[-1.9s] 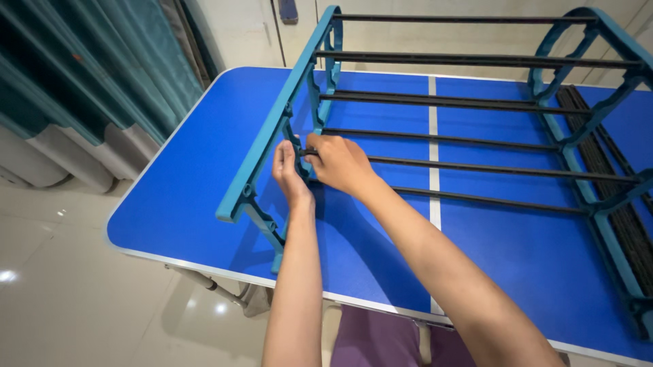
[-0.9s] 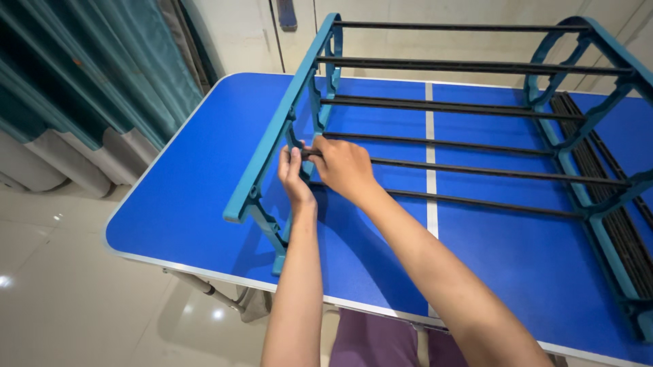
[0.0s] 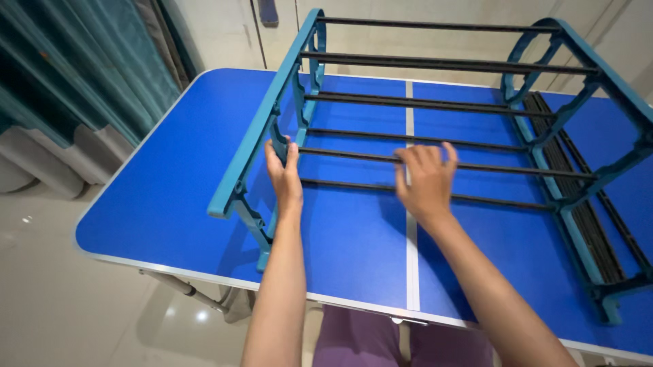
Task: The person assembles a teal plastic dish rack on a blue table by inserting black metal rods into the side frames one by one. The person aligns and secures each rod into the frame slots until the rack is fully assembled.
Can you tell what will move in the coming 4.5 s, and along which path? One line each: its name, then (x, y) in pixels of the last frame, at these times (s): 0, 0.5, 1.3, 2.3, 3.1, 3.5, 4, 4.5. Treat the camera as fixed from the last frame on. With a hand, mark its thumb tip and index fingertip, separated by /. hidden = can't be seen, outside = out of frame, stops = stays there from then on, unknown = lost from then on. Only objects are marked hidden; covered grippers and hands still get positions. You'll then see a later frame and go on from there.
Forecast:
teal plastic rack with black rods: (420, 126) (417, 130) (428, 137) (437, 134) (438, 134) (416, 126) (433, 136) (436, 131)
black metal rod: (441, 164) (441, 164) (431, 167) (433, 166) (429, 165) (423, 158) (431, 168) (445, 164)
left hand: (294, 145)/(287, 138) (289, 152)/(271, 131) (290, 153)/(280, 133) (287, 152)/(272, 134) (292, 155)/(273, 141) (325, 155)/(287, 135) (383, 168)/(388, 155) (383, 164)/(388, 153)
right hand: (398, 164)/(397, 154) (451, 173)/(448, 160) (566, 192)/(585, 183) (583, 186)/(604, 179) (548, 183)/(605, 173) (535, 193)/(601, 174) (512, 239)/(496, 216) outside

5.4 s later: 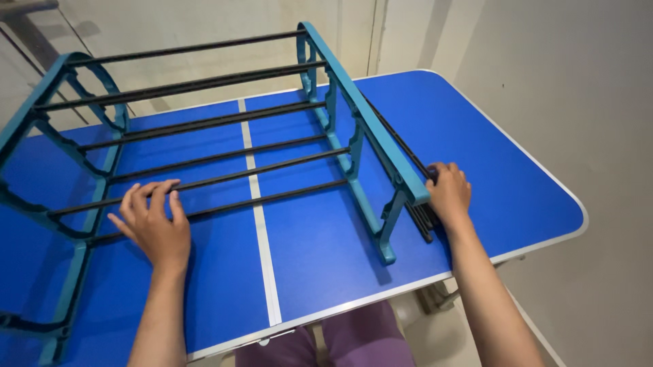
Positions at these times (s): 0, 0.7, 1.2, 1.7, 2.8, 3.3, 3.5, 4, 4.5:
black metal rod: (402, 146) (409, 91) (397, 80) (291, 166) (244, 211) (264, 190) (274, 179) (269, 175) (265, 174)
left hand: (176, 195)/(176, 186) (168, 198)/(169, 186) (104, 210)/(40, 220) (96, 212)/(42, 222) (88, 225)/(53, 208) (110, 216)/(94, 199) (116, 213)/(118, 203) (114, 208)/(122, 195) (100, 206)/(116, 200)
right hand: (428, 183)/(430, 172) (444, 171)/(447, 157) (439, 153)/(440, 162) (376, 187)/(378, 175) (307, 175)/(293, 167) (339, 170)/(321, 152) (351, 169)/(335, 148) (345, 170)/(334, 152) (339, 168)/(331, 155)

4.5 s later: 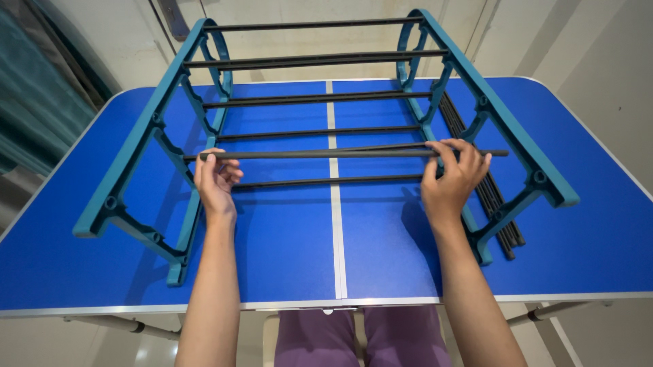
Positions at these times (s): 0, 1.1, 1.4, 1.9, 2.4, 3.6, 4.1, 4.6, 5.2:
black metal rod: (354, 154) (351, 168) (345, 179) (354, 168) (343, 159) (325, 128) (318, 128) stops
left hand: (208, 155)/(220, 152) (203, 157)/(215, 154) (194, 159)/(206, 155) (192, 162)/(204, 159) (189, 156)/(190, 154) (175, 161)/(149, 158) (216, 144)/(207, 125) (132, 135)/(129, 109) (140, 132)/(142, 108)
right hand: (433, 161)/(428, 147) (405, 167)/(410, 168) (381, 178)/(386, 179) (377, 180)/(376, 155) (414, 158)/(398, 158) (304, 124)/(293, 124) (312, 123)/(301, 124) (307, 128)/(296, 124) (307, 126)/(297, 122)

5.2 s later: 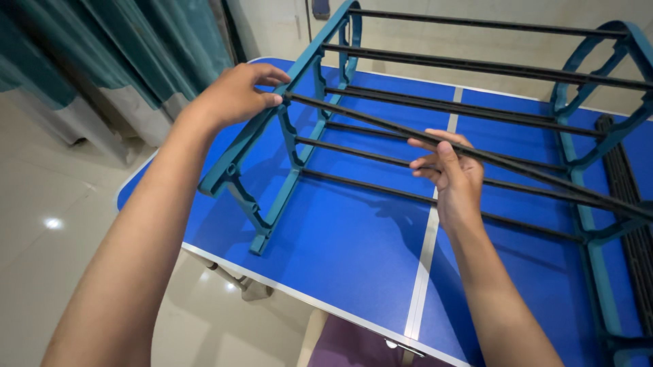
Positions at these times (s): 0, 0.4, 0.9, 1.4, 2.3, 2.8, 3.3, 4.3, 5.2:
teal plastic rack with black rods: (444, 133) (444, 140) (436, 139) (436, 128) (421, 127) stops
black metal rod: (456, 148) (475, 149) (447, 146) (436, 125) (436, 136) (443, 133) (444, 130) (448, 123) (444, 122)
left hand: (280, 101)/(288, 79) (293, 101)/(295, 93) (293, 98)/(292, 94) (280, 90)/(288, 76) outside outside outside outside outside
right hand: (444, 141)/(431, 132) (445, 136)/(430, 128) (420, 154)/(400, 153) outside outside outside outside outside outside

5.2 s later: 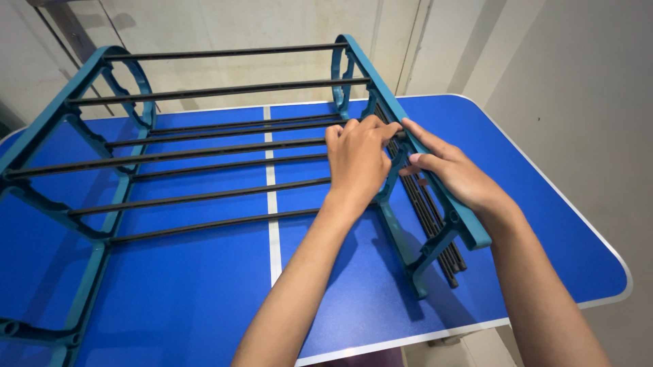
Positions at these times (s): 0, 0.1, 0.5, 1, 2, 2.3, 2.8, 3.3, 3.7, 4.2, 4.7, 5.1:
black metal rod: (214, 151) (215, 151) (214, 149) (216, 150) (214, 150) (216, 149) (222, 151) (215, 151) (219, 151) (218, 151) (220, 153) (230, 153)
left hand: (379, 149)/(397, 129) (379, 147)/(397, 128) (377, 143)/(396, 125) (379, 144)/(398, 128) (381, 142)/(395, 128) (385, 138)/(395, 128) (367, 141)/(373, 131) (337, 140)/(336, 139) (339, 140)/(341, 140) (341, 142)/(342, 142) (324, 140)/(320, 143) (264, 155)/(266, 141)
right hand: (413, 158)/(404, 121) (413, 159)/(405, 121) (410, 160)/(402, 122) (412, 161)/(402, 121) (411, 160)/(402, 123) (413, 160)/(413, 120) (408, 136)/(426, 117) (401, 134)/(424, 126) (402, 134)/(424, 126) (403, 135)/(424, 125) (402, 134)/(421, 121) (400, 133)/(418, 123)

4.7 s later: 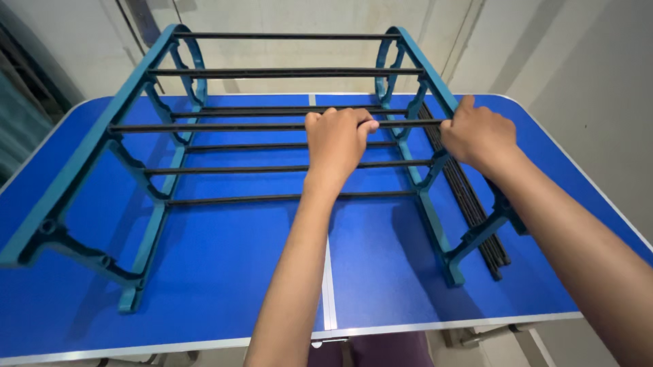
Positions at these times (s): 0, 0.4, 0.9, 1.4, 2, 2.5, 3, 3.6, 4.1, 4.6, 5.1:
teal plastic rack with black rods: (291, 135) (292, 139) (298, 141) (296, 142) (294, 145) (294, 146) (294, 144) (290, 143) (295, 148) stops
left hand: (376, 122)/(370, 125) (319, 132)/(322, 119) (167, 145)/(162, 132) (156, 147)/(139, 126) (147, 132)/(145, 143) (149, 130)/(144, 141) (153, 129)/(145, 126) (201, 177)/(200, 144) (234, 190)/(228, 157) (262, 201)/(268, 182) (270, 212)/(263, 190)
right hand: (450, 122)/(469, 112) (448, 121)/(466, 113) (443, 122)/(461, 113) (446, 123)/(463, 113) (445, 123)/(464, 114) (448, 123)/(466, 112) (449, 120)/(468, 110) (456, 132)/(458, 107) (397, 194)/(385, 153) (356, 227)/(359, 200) (348, 216)/(356, 192)

